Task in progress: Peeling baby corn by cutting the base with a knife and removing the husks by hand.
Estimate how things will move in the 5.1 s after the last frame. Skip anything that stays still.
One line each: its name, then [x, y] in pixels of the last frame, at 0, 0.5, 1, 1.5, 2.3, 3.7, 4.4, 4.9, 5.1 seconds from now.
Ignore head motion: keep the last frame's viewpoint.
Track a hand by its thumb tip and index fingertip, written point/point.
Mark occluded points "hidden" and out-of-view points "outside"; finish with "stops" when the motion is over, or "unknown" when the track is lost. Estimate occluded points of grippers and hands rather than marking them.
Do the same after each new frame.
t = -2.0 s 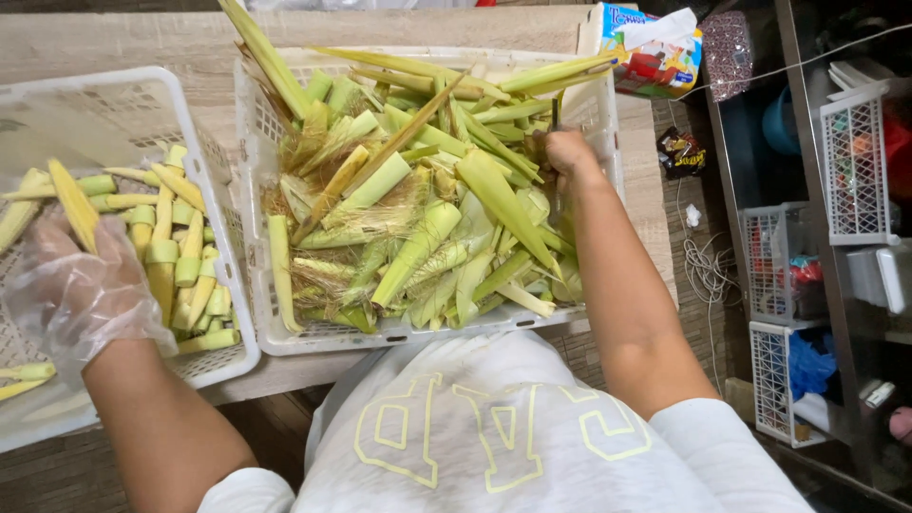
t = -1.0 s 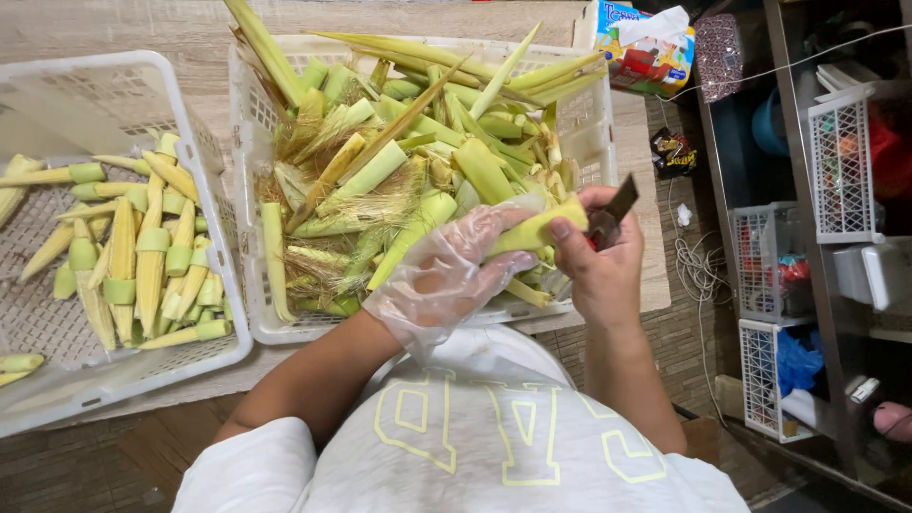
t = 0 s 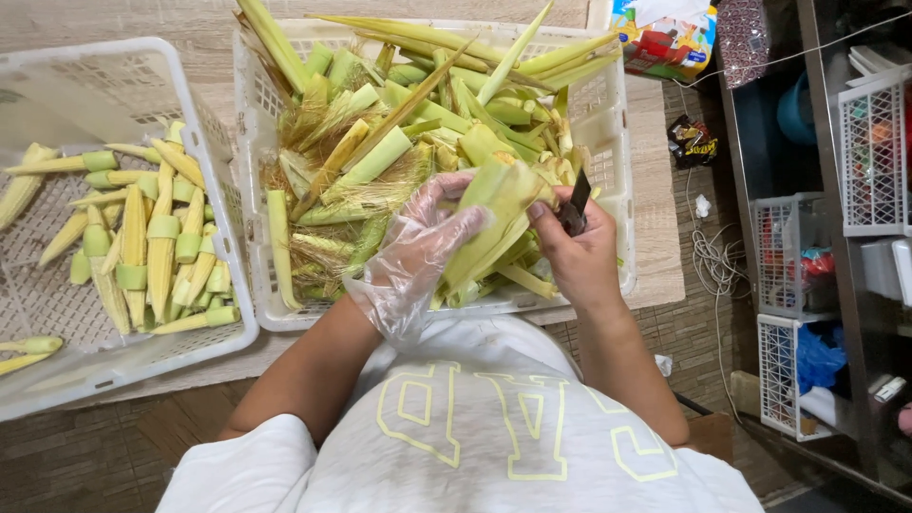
utility knife with red handle: [574, 211] [557, 199] [502, 246] [495, 233] hidden [490, 229] [477, 229] [485, 224] [476, 222]
baby corn ear with pale green husk: [477, 207] [432, 193] [452, 226] [455, 243] [448, 235] [447, 215] [443, 223] [445, 214] [442, 215]
left hand: [476, 203]/[473, 183] [462, 210]/[442, 175] [455, 248]/[437, 206] [466, 248]/[450, 208] [473, 264]/[467, 209] [443, 215]/[445, 198] [449, 242]/[443, 210] [449, 225]/[448, 199] [446, 229]/[440, 196]
right hand: [534, 209]/[538, 205] [534, 201]/[542, 176] [516, 253]/[489, 191] [502, 246]/[488, 204] [510, 204]/[499, 169] [498, 233]/[497, 172] [492, 236]/[493, 182] [502, 230]/[494, 171] [495, 232]/[488, 175]

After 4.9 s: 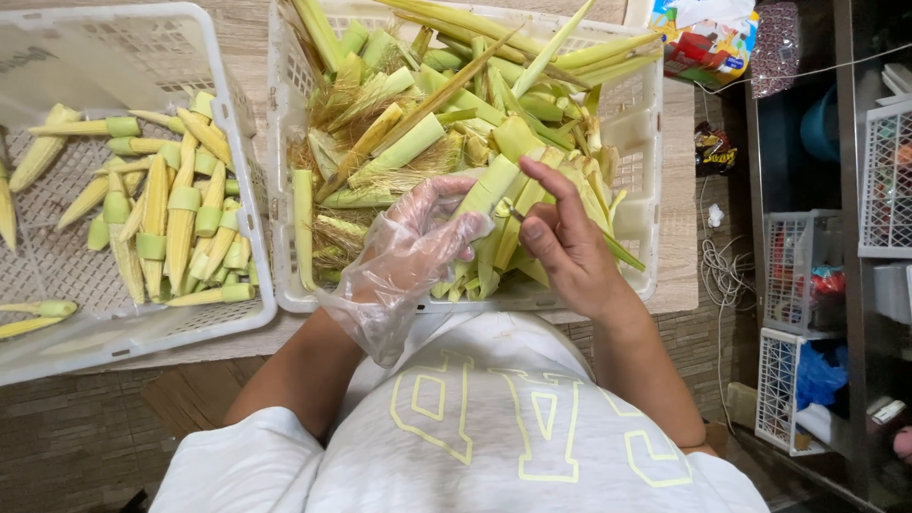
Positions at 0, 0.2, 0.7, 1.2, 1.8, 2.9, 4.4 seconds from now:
utility knife with red handle: [517, 215] [508, 213] [528, 226] [509, 224] [481, 225] [574, 200] [608, 187]
baby corn ear with pale green husk: [477, 202] [475, 202] [480, 236] [473, 184] [420, 135] [498, 241] [527, 200]
left hand: [482, 213]/[480, 187] [478, 217]/[473, 183] [484, 219]/[501, 211] [477, 197]/[484, 175] [441, 179]/[419, 93] [512, 236]/[520, 223] [512, 225]/[506, 193]
right hand: [535, 223]/[531, 161] [527, 223]/[524, 165] [545, 228]/[542, 159] [520, 204]/[495, 168] [488, 221]/[492, 169] [527, 214]/[518, 181] [561, 184]/[565, 157]

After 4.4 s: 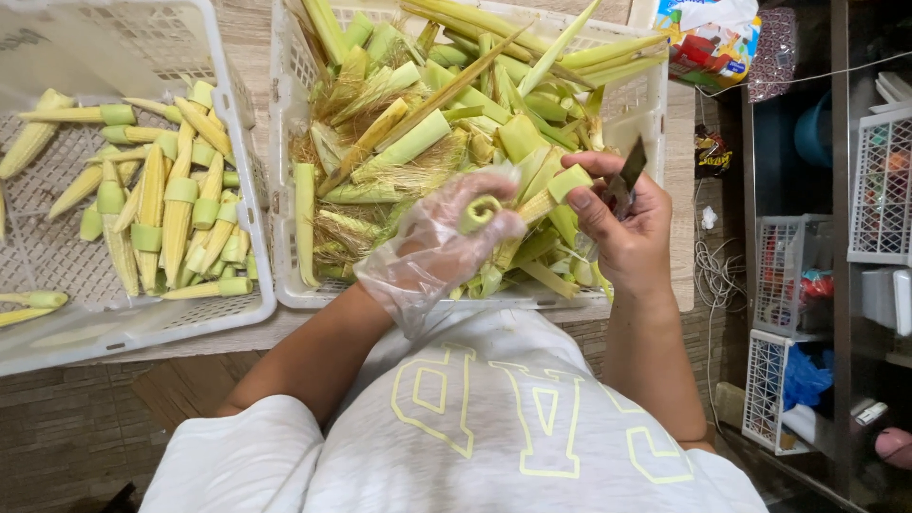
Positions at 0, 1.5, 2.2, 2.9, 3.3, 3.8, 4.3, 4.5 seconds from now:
utility knife with red handle: [618, 192] [618, 210] [625, 93] [710, 141] [683, 205] [644, 211] [617, 196] [565, 222]
baby corn ear with pale green husk: [539, 204] [599, 141] [186, 125] [151, 161] hidden hidden hidden hidden
baby corn ear with yellow-green husk: hidden hidden hidden [633, 118] [592, 226] [544, 228] [495, 198] [507, 208]
left hand: [521, 227]/[515, 194] [500, 224]/[479, 115] [194, 145]/[197, 151] [364, 140]/[345, 82] [588, 241]/[601, 201] [550, 265]/[542, 202] [517, 211]/[508, 191] [511, 213]/[513, 190]
right hand: [571, 188]/[575, 161] [628, 171]/[599, 180] [601, 112]/[598, 98] [642, 135]/[664, 118] [614, 206]/[633, 177] [596, 204]/[589, 193] [611, 194]/[620, 150] [591, 233]/[573, 167]

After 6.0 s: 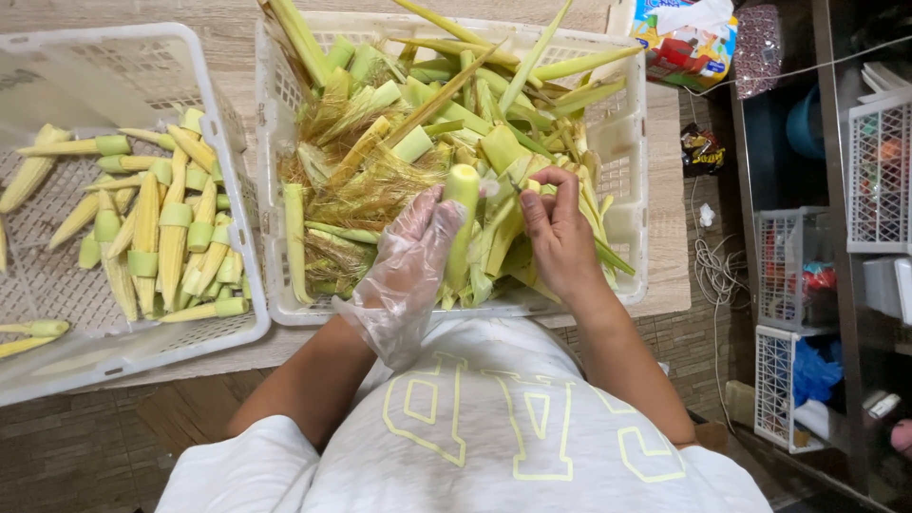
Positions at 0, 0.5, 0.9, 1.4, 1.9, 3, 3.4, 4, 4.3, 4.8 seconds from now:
utility knife with red handle: hidden [567, 214] [549, 214] [584, 206] [536, 235] [554, 211] [562, 202] [569, 210] [521, 227] [509, 228]
baby corn ear with yellow-green husk: [459, 221] [463, 226] [482, 223] [496, 223] [453, 199] [458, 205] [409, 194] [491, 217] [478, 200] [477, 206]
left hand: [470, 196]/[481, 194] [455, 201]/[479, 198] [469, 216]/[486, 199] [507, 245]/[492, 194] [461, 195]/[461, 171] [492, 216]/[475, 178] [421, 170]/[421, 151] [489, 234]/[488, 184] [475, 223]/[468, 170] [471, 231]/[458, 186]
right hand: [529, 195]/[532, 183] [520, 222]/[542, 180] [499, 220]/[508, 211] [526, 211]/[537, 191] [500, 220]/[500, 228] [529, 212]/[527, 207] [531, 203]/[537, 178] [525, 222]/[528, 184] [538, 237]/[542, 162] [529, 239]/[539, 170]

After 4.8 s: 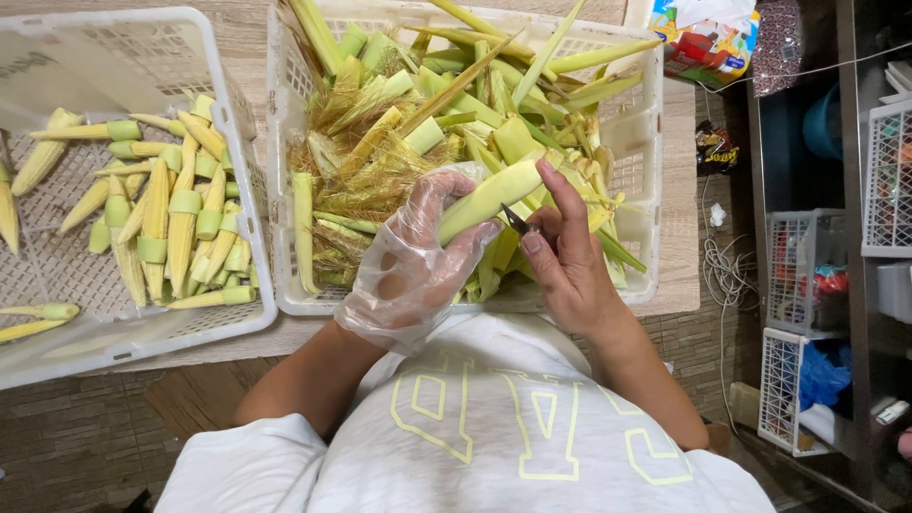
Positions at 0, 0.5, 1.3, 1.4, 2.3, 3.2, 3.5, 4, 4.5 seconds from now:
utility knife with red handle: [519, 224] [512, 221] [512, 214] [513, 214] [513, 214] [568, 215] [520, 233] [496, 222] [584, 181]
baby corn ear with yellow-green husk: [487, 201] [495, 207] [485, 198] [486, 202] [479, 196] [479, 207] [479, 176] [469, 157] [512, 191]
left hand: [480, 225]/[468, 180] [493, 220]/[482, 182] [484, 230]/[472, 181] [488, 227]/[482, 187] [485, 217]/[471, 171] [468, 204]/[513, 207] [493, 184]/[495, 167] [490, 187]/[480, 140] [522, 200]/[510, 166]
right hand: [539, 235]/[551, 165] [528, 230]/[539, 157] [531, 226]/[541, 158] [530, 224]/[540, 156] [534, 225]/[536, 158] [580, 215]/[554, 143] [533, 211]/[499, 169] [507, 217]/[507, 153] [553, 189]/[544, 158]

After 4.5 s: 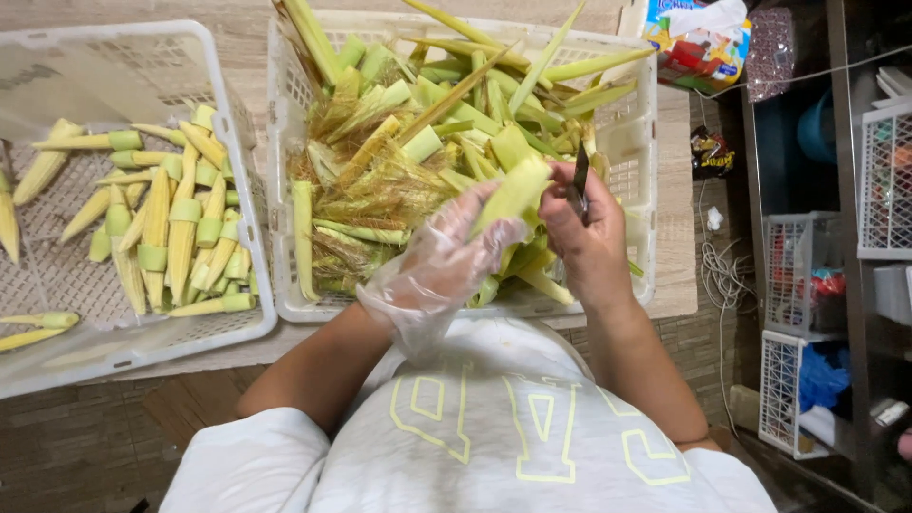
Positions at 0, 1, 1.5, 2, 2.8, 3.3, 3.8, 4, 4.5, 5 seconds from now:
utility knife with red handle: [579, 190] [518, 236] [533, 241] [574, 213] [577, 212] [562, 195] [565, 191] [558, 194] [616, 199] [671, 188]
baby corn ear with yellow-green husk: [509, 200] [499, 212] [507, 218] [513, 231] [503, 256] [514, 208] [517, 199] [516, 199] [541, 190] [579, 181]
left hand: [518, 208]/[507, 176] [486, 249]/[507, 217] [514, 248]/[513, 216] [508, 246]/[511, 238] [515, 249]/[511, 232] [513, 223]/[489, 206] [509, 205]/[500, 180] [498, 214]/[492, 202] [542, 248]/[518, 159] [525, 202]/[505, 211]
right hand: [548, 198]/[540, 168] [538, 240]/[535, 173] [552, 241]/[543, 169] [536, 215]/[521, 197] [540, 222]/[518, 191] [525, 192]/[517, 166] [528, 190]/[520, 163] [522, 193]/[515, 169] [576, 190]/[572, 159] [635, 175]/[629, 150]

